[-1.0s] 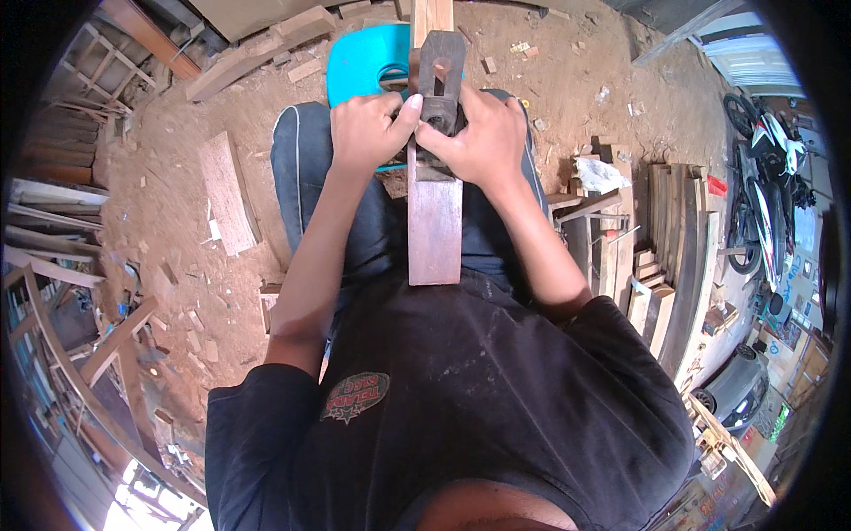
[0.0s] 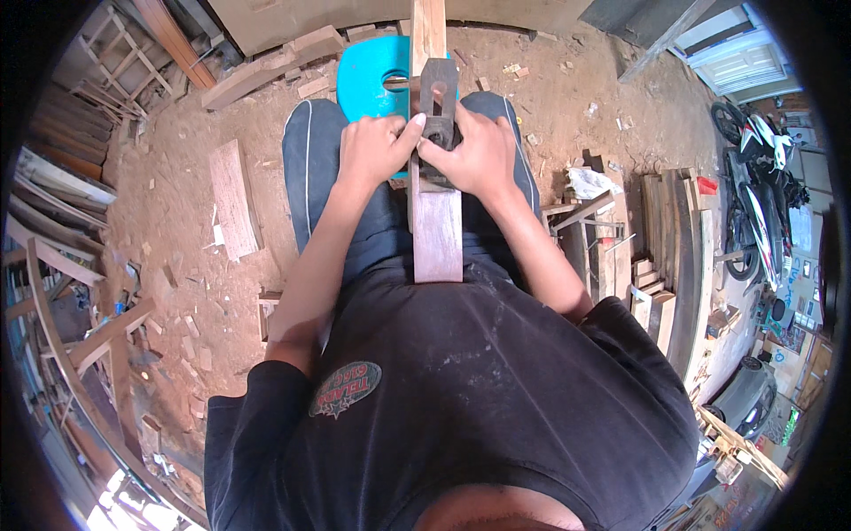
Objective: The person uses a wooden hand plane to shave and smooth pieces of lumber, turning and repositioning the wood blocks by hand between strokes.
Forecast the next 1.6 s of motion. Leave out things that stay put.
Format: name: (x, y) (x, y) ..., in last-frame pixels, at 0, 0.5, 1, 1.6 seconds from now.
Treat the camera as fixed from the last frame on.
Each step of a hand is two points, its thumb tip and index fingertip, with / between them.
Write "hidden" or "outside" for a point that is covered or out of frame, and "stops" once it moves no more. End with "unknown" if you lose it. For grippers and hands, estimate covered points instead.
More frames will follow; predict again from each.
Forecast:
wooden hand plane: (436, 179) (436, 131) (437, 132) (440, 149)
left hand: (423, 119)/(402, 139) (423, 73)/(406, 94) (423, 69)/(408, 91) (425, 88)/(404, 110)
right hand: (420, 145)/(437, 94) (419, 97)/(435, 62) (420, 98)/(438, 64) (421, 113)/(438, 68)

